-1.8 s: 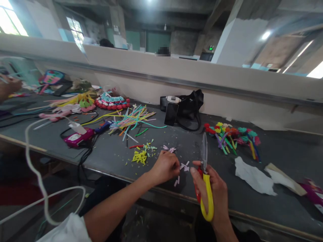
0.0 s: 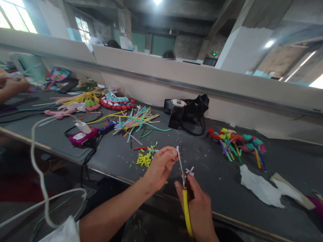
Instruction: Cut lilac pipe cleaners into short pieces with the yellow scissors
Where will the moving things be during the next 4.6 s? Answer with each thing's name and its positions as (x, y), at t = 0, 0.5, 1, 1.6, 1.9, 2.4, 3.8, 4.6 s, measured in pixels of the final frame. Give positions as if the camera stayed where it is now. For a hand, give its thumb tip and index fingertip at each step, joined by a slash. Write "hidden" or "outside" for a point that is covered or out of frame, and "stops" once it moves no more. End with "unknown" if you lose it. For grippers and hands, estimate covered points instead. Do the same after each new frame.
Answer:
yellow and red handled scissors: (184, 186) (183, 187) (183, 187) (201, 182) (210, 182) (208, 185) (186, 188) (186, 188)
short lilac pipe cleaner piece: (177, 149) (177, 149) (178, 150) (185, 159) (192, 174) (190, 175) (180, 153) (180, 153)
left hand: (177, 154)/(176, 156) (177, 154)/(177, 156) (178, 154)/(178, 156) (182, 162)/(182, 165) (188, 177)/(189, 180) (189, 180)/(188, 182) (180, 158)/(178, 159) (179, 158)/(178, 159)
right hand: (178, 184)/(180, 178) (177, 184)/(179, 179) (178, 184)/(177, 183) (190, 177)/(191, 171) (195, 174)/(199, 169) (195, 177)/(198, 171) (178, 185)/(178, 180) (178, 184)/(178, 180)

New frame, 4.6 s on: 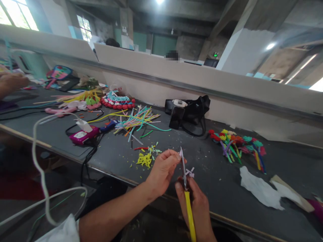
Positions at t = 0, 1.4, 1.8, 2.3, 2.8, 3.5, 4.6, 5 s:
yellow and red handled scissors: (186, 188) (224, 191) (241, 195) (201, 184) (208, 180) (194, 183) (186, 189) (186, 189)
short lilac pipe cleaner piece: (181, 153) (175, 158) hidden hidden hidden hidden hidden hidden
short lilac pipe cleaner piece: hidden hidden hidden (186, 167) (192, 174) (181, 154) stops
left hand: (180, 159)/(179, 159) (173, 157)/(174, 159) (187, 172)/(186, 171) (182, 168)/(183, 170) (190, 177)/(190, 179) (182, 160)/(181, 159) stops
right hand: (178, 184)/(178, 181) (210, 180)/(208, 179) (226, 181)/(222, 179) (191, 176)/(191, 172) (197, 174)/(201, 166) (187, 177)/(189, 171) (179, 183)/(179, 180) (179, 182)/(178, 180)

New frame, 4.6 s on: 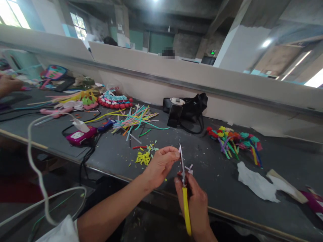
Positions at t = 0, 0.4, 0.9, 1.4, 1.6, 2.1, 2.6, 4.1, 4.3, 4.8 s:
yellow and red handled scissors: (184, 186) (184, 185) (202, 179) (208, 178) (207, 178) (194, 181) (183, 185) (185, 185) (185, 186) (183, 183)
short lilac pipe cleaner piece: (180, 150) (179, 150) (185, 163) (189, 173) (187, 170) (181, 154) (178, 152) stops
left hand: (180, 157)/(180, 156) (180, 156)/(179, 156) (182, 166)/(181, 168) (187, 176)/(187, 178) (187, 176)/(187, 179) (180, 159)/(180, 161) (178, 156)/(177, 157) stops
right hand: (178, 180)/(177, 177) (178, 180)/(177, 177) (190, 172)/(192, 167) (192, 170)/(198, 164) (192, 170)/(198, 165) (185, 175)/(186, 169) (174, 180)/(177, 174) (176, 179)/(175, 179) (176, 179)/(174, 178) (175, 176)/(173, 175)

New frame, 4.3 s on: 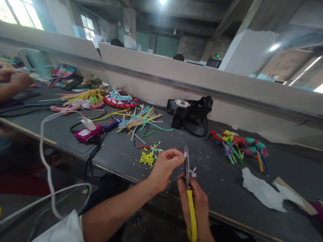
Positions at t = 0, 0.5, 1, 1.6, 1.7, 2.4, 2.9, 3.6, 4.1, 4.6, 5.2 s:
yellow and red handled scissors: (189, 188) (187, 185) (199, 175) (211, 179) (211, 179) (212, 183) (190, 186) (190, 186) (190, 186) (190, 186) (187, 178)
short lilac pipe cleaner piece: (185, 155) (184, 154) (183, 151) (195, 170) (195, 170) (192, 170) (187, 158) (188, 158) (188, 158) (187, 157) (184, 151)
left hand: (185, 159)/(183, 161) (185, 158)/(182, 160) (184, 157)/(183, 159) (191, 174)/(193, 178) (191, 175)/(194, 179) (193, 171)/(191, 172) (187, 159)/(185, 162) (189, 161)/(186, 163) (188, 162)/(187, 163) (188, 161)/(187, 163) (185, 155)/(184, 158)
right hand: (180, 180)/(178, 179) (179, 178)/(177, 177) (189, 169)/(187, 167) (197, 171)/(203, 164) (198, 171)/(203, 164) (197, 174)/(201, 167) (182, 182)/(184, 177) (185, 181)/(186, 176) (185, 182)/(185, 175) (185, 180)/(185, 175) (181, 173)/(180, 167)

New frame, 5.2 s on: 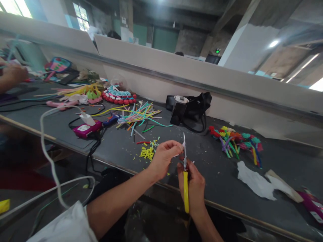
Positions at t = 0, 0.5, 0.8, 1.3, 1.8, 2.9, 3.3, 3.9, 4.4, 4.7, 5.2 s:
yellow and red handled scissors: (185, 170) (184, 169) (197, 164) (208, 165) (210, 167) (189, 175) (191, 177) (191, 177) (191, 178) (191, 177) (188, 174)
short lilac pipe cleaner piece: (183, 145) (183, 145) (186, 148) (190, 159) (190, 162) (185, 148) (186, 148) (185, 146) (186, 149) (185, 146) (178, 144)
left hand: (184, 148)/(183, 151) (184, 149)/(183, 152) (187, 152)/(185, 154) (190, 164)/(193, 167) (191, 164)/(189, 167) (185, 150)/(185, 152) (187, 151)/(187, 154) (185, 149)/(186, 152) (187, 151)/(187, 154) (185, 148)/(185, 152) (181, 146)/(179, 146)
right hand: (180, 166)/(179, 161) (180, 163)/(179, 160) (188, 160)/(187, 158) (194, 158)/(201, 152) (194, 159)/(200, 152) (184, 171)/(188, 163) (187, 173)/(190, 164) (187, 172)/(188, 165) (189, 174)/(189, 166) (188, 172)/(189, 165) (192, 176)/(192, 163)

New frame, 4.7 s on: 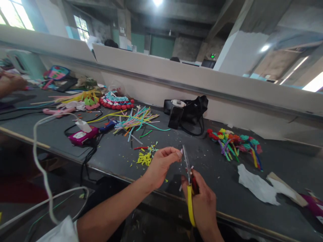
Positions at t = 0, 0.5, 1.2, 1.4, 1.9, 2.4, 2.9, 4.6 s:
yellow and red handled scissors: (190, 184) (187, 180) (189, 181) (190, 181) (189, 184) (188, 184) (189, 185) (208, 179)
short lilac pipe cleaner piece: (182, 151) (175, 149) (177, 150) (178, 151) (180, 151) (180, 150) (180, 151) hidden
left hand: (182, 154)/(182, 157) (178, 152)/(176, 152) (177, 152)/(177, 152) (179, 153)/(179, 152) (181, 155)/(179, 156) (180, 156)/(179, 155) (181, 157)/(180, 157) (182, 171)/(183, 172)
right hand: (186, 178)/(188, 171) (191, 182)/(190, 168) (193, 183)/(193, 168) (193, 183)/(192, 169) (187, 180)/(189, 171) (186, 180)/(188, 171) (187, 181)/(187, 173) (198, 173)/(197, 169)

